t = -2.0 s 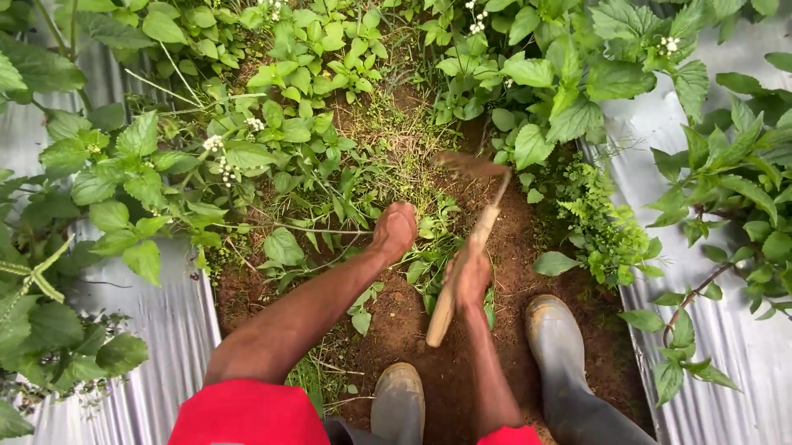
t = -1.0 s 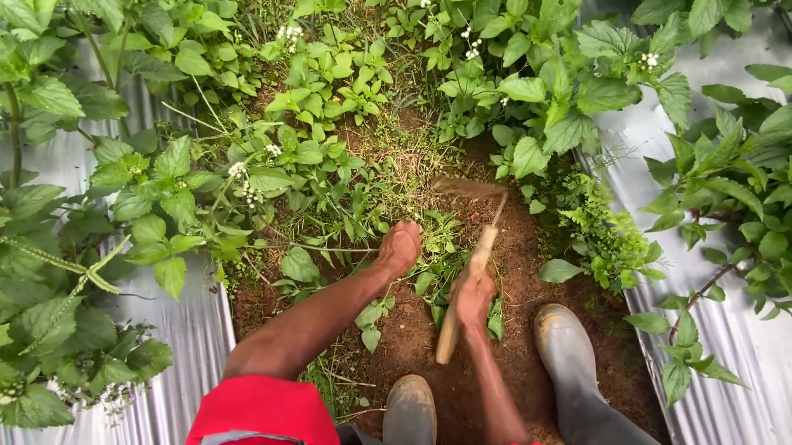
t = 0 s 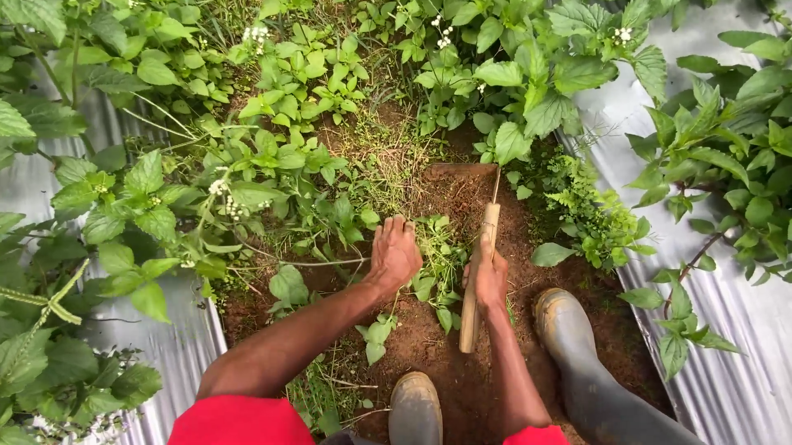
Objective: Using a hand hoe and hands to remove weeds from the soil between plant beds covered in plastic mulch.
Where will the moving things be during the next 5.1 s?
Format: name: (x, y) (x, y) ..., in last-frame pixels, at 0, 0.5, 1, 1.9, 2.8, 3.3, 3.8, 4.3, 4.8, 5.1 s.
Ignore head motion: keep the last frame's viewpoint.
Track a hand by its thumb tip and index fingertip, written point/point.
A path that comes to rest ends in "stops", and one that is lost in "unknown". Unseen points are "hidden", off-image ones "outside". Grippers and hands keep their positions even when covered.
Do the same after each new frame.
wooden-handled hand hoe: (488, 235) (516, 259) (487, 292) (489, 268) (462, 235) (462, 223) (459, 221) (458, 223) (473, 222) (464, 244)
bunch of leafy weeds: (436, 262) (452, 267) (451, 279) (422, 290) stops
left hand: (413, 244)/(413, 232) (453, 254)/(441, 215) (433, 267)/(432, 227) (408, 242)/(405, 214) (388, 232)/(404, 218) (424, 211)/(418, 189) (397, 221)/(402, 233) (395, 216)/(398, 218) stops
right hand: (489, 237)/(471, 256) (517, 259)/(493, 269) (492, 295)/(467, 310) (493, 265)/(473, 286) (462, 232)/(448, 251) (461, 223)/(452, 247) (457, 225)/(454, 241) (458, 232)/(452, 251) (472, 227)/(462, 247) (462, 250)/(456, 272)

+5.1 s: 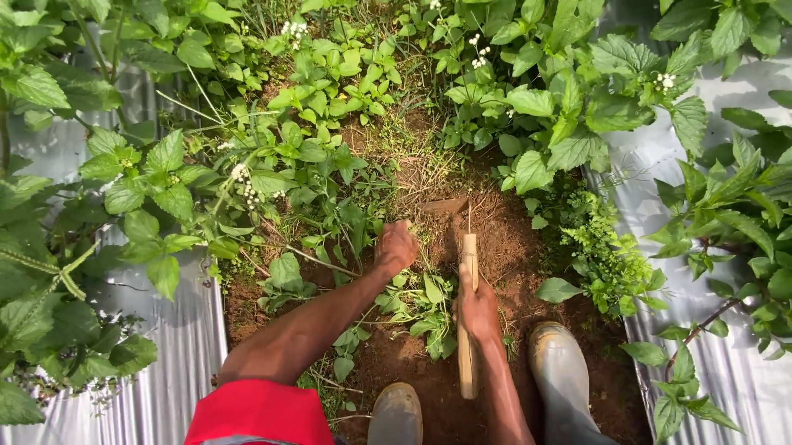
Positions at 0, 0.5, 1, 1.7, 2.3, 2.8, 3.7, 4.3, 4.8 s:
wooden-handled hand hoe: (469, 265) (468, 269) (458, 264) (452, 269) (462, 321) (481, 289) (522, 324) (471, 353) (518, 329)
bunch of leafy weeds: (418, 307) (418, 307) (418, 307) (418, 307) (418, 307) (434, 337) (463, 341) (460, 353) (440, 345)
left hand: (411, 225)/(409, 224) (401, 223)/(405, 227) (402, 259)/(405, 271) (402, 260)/(401, 244) (424, 255)/(419, 213) (421, 315)/(426, 286) (478, 307)/(461, 295) (438, 312)/(434, 280) (429, 309)/(443, 301)
right hand: (467, 270)/(456, 290) (464, 275)/(450, 289) (456, 269)/(439, 285) (448, 272)/(436, 293) (460, 325)/(450, 346) (479, 296)/(466, 312) (538, 314)/(517, 316) (473, 350)/(452, 363) (526, 334)/(501, 340)

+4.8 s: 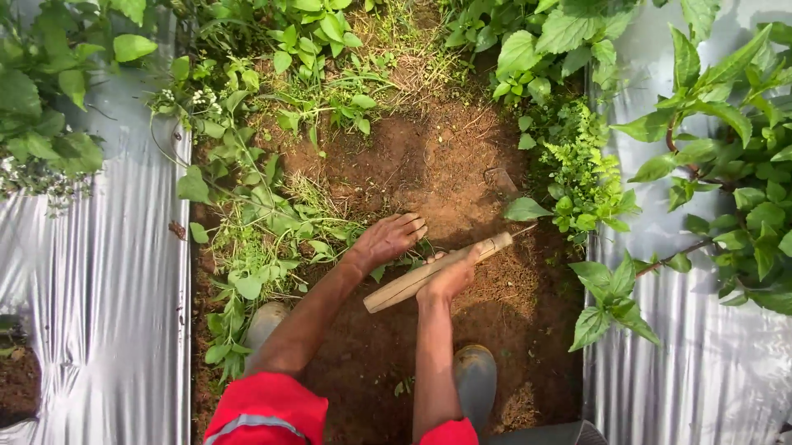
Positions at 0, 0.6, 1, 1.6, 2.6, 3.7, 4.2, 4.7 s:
wooden-handled hand hoe: (476, 252) (416, 251) (379, 252) (445, 249) (533, 263) (571, 226) (568, 250) (577, 306)
bunch of leafy weeds: (398, 257) (344, 254) (324, 267) (366, 240) stops
fern-like weed clump: (582, 173) (582, 173) (582, 173) (582, 173) (582, 184) (560, 195) (556, 216) (570, 211)
left hand: (394, 218)/(411, 216) (352, 237)/(351, 221) (358, 244)/(357, 225) (358, 202)/(361, 197) (558, 138)/(558, 140) (530, 196)/(536, 180) (527, 208)/(525, 202) (558, 164)/(545, 171)
right hand: (482, 256)/(458, 261) (410, 252)/(389, 258) (372, 253)/(375, 266) (437, 247)/(426, 257) (507, 267)/(511, 264) (532, 237)/(565, 250) (538, 269)/(572, 275) (546, 327)/(553, 306)

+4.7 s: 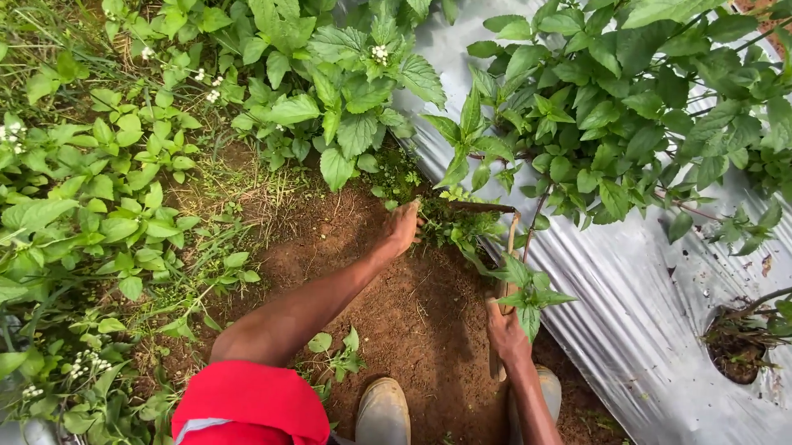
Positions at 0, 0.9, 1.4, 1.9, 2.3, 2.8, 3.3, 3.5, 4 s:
wooden-handled hand hoe: (507, 284) (506, 301) (480, 315) (480, 336) (482, 324) (464, 310) (455, 299) (452, 308) (456, 295)
fern-like weed clump: (452, 225) (445, 238) (438, 237) (438, 240) (441, 233) (436, 234) (425, 245) (418, 253) (410, 264)
left hand: (419, 207)/(414, 211) (439, 250)/(434, 237) (443, 245)/(426, 239) (439, 247)/(423, 241) (436, 246)/(420, 230) (433, 245)/(419, 230) (423, 251)/(417, 251) (418, 262)/(407, 269) (409, 269)/(395, 278)
right hand: (502, 316)/(494, 298) (488, 324)/(499, 308) (463, 329)/(469, 331) (461, 336)/(472, 334) (461, 332)/(472, 333) (453, 331)/(462, 330) (444, 319)/(465, 307) (441, 325)/(455, 317) (444, 314)/(461, 304)

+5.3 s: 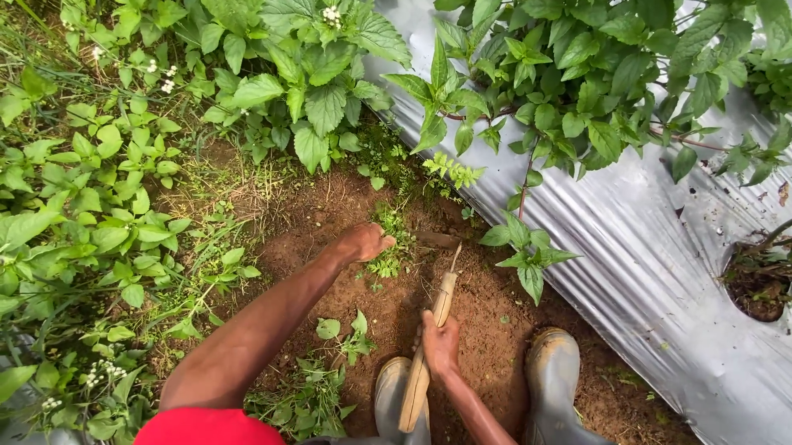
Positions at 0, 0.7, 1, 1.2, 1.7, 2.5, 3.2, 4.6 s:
wooden-handled hand hoe: (442, 303) (413, 300) (425, 257) (414, 285) (391, 278) (413, 195) (429, 202) (454, 227)
fern-like weed clump: (390, 247) (341, 269) (335, 287) (320, 297) (307, 317) hidden hidden hidden
left hand: (390, 239)/(374, 250) (338, 269)/(329, 281) (325, 276)/(320, 297) (315, 291)/(305, 310) (323, 259)/(323, 256) (370, 259)/(373, 242) (393, 266)/(398, 256) (409, 264)/(407, 263)
right hand: (429, 309)/(434, 315) (402, 312)/(403, 313) (410, 274)/(410, 269) (406, 294)/(408, 297) (378, 289)/(379, 294) (414, 221)/(430, 211) (423, 228)/(439, 226) (446, 248)/(464, 244)

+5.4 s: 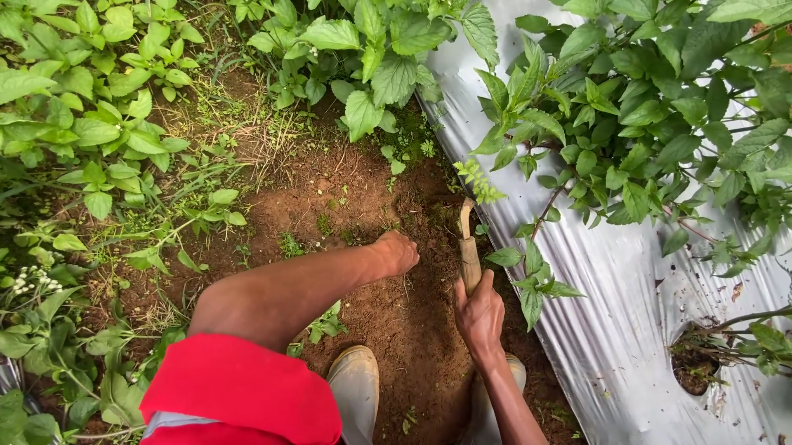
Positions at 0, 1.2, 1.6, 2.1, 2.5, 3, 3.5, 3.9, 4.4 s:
wooden-handled hand hoe: (471, 266) (432, 192) (437, 218) (436, 211) (449, 231) (451, 249) (457, 277) (451, 221) (457, 216)
left hand: (406, 257)/(408, 251) (395, 242)/(395, 245) (390, 252)/(392, 249) (389, 251)/(391, 249) (375, 239)/(374, 237) (357, 255)/(359, 249) (386, 212)/(412, 187) (403, 229)/(399, 224) (402, 194)/(392, 179)
right hand: (460, 280)/(478, 275) (419, 210)/(438, 206) (421, 235)/(443, 227) (418, 227)/(443, 217) (431, 249)/(454, 242) (435, 266)/(457, 262) (444, 294)/(453, 299) (440, 240)/(451, 240) (446, 238)/(461, 235)

